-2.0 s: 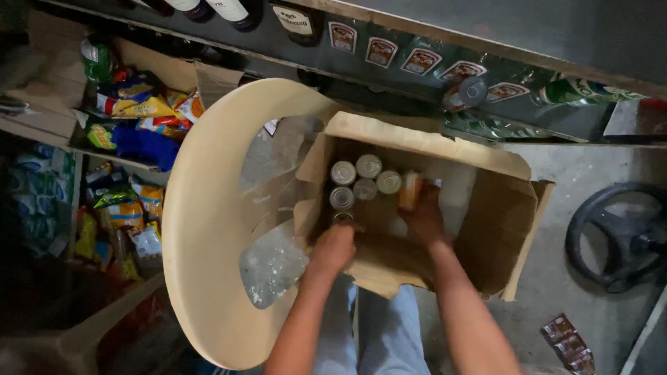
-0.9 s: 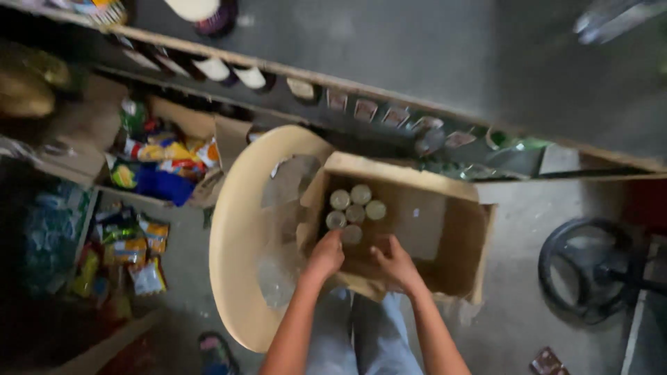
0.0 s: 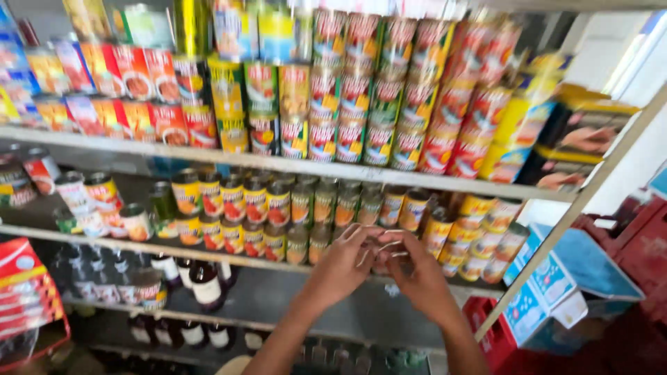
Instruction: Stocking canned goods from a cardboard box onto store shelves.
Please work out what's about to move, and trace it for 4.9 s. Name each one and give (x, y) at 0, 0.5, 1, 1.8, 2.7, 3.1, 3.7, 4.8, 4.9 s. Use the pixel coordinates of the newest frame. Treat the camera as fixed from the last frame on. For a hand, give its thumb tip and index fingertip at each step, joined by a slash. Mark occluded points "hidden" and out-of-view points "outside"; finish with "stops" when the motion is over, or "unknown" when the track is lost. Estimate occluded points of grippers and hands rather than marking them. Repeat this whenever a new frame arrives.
red Family's sardine can: (498, 50) (498, 50) (498, 50) (486, 30) (393, 285) outside outside hidden hidden
left hand: (374, 250)/(379, 228) (468, 135)/(478, 112) (480, 115)/(498, 76) (441, 106)/(425, 53) (372, 274)/(383, 263) (314, 374)/(324, 367) outside outside outside
right hand: (389, 258)/(384, 239) (531, 102)/(543, 66) (514, 61)/(528, 31) (463, 39)/(510, 3) (401, 273)/(407, 253) outside/(340, 354) outside outside outside

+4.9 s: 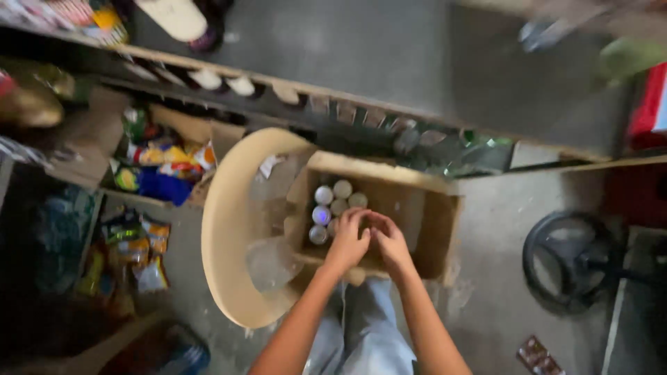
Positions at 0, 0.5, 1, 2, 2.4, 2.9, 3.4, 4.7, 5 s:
red Family's sardine can: hidden hidden hidden hidden hidden (583, 242) (386, 240) (344, 236) hidden
left hand: (368, 232)/(366, 211) (448, 170)/(467, 129) unknown
right hand: (373, 228)/(370, 213) (457, 157)/(447, 133) unknown

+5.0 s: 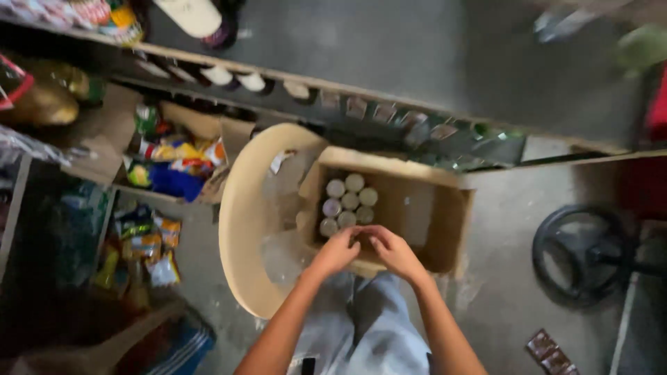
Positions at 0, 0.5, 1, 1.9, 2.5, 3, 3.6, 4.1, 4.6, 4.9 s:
red Family's sardine can: hidden hidden hidden hidden (506, 240) (389, 256) (369, 234) (364, 237) stops
left hand: (359, 244)/(360, 227) (528, 232)/(551, 166) unknown
right hand: (371, 240)/(364, 231) (578, 246)/(581, 205) unknown

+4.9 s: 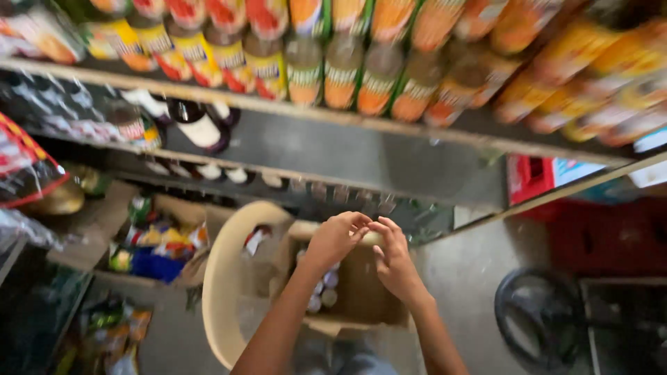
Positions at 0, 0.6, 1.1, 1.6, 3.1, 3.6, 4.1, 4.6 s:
red Family's sardine can: hidden hidden hidden hidden (366, 282) (362, 271) (363, 236) (357, 227)
left hand: (368, 229)/(368, 223) outside outside outside (351, 289)/(345, 278) (340, 290)/(337, 276) (345, 262)/(347, 233) (348, 259)/(345, 237)
right hand: (376, 250)/(372, 224) outside unknown

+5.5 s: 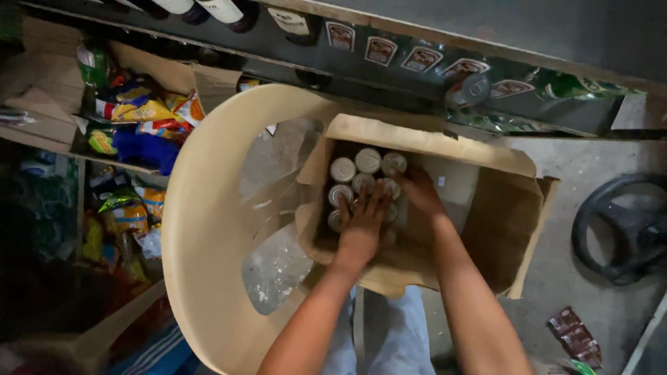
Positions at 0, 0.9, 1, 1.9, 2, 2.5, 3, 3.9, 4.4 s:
red Family's sardine can: (394, 164) (381, 192) stops
red Family's sardine can: hidden hidden hidden hidden hidden hidden hidden (408, 245) (359, 198)
left hand: (383, 224)/(388, 192) (375, 242)/(375, 212) (384, 248)/(384, 215) unknown
right hand: (392, 169)/(398, 156) (409, 260)/(398, 222) (424, 276)/(414, 233) unknown

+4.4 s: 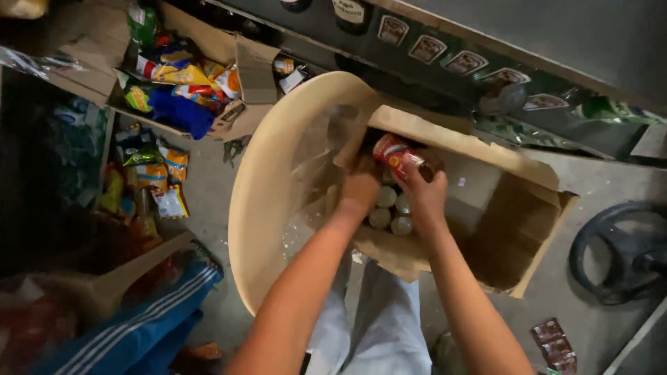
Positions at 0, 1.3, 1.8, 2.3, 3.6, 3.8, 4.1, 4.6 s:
red Family's sardine can: (400, 158) (367, 140) (373, 143) (373, 143) (373, 143) (373, 143) (373, 143) hidden
left hand: (374, 186)/(378, 166) (374, 202)/(377, 173) (376, 203)/(380, 176) (374, 204)/(360, 176) (376, 216)/(364, 179) (377, 220)/(368, 180) (403, 229)/(406, 197) unknown
right hand: (409, 158)/(415, 151) (358, 174)/(356, 153) (386, 184)/(385, 162) (354, 195)/(359, 167) (410, 204)/(424, 186) (415, 212)/(419, 196) (433, 234)/(443, 205) outside

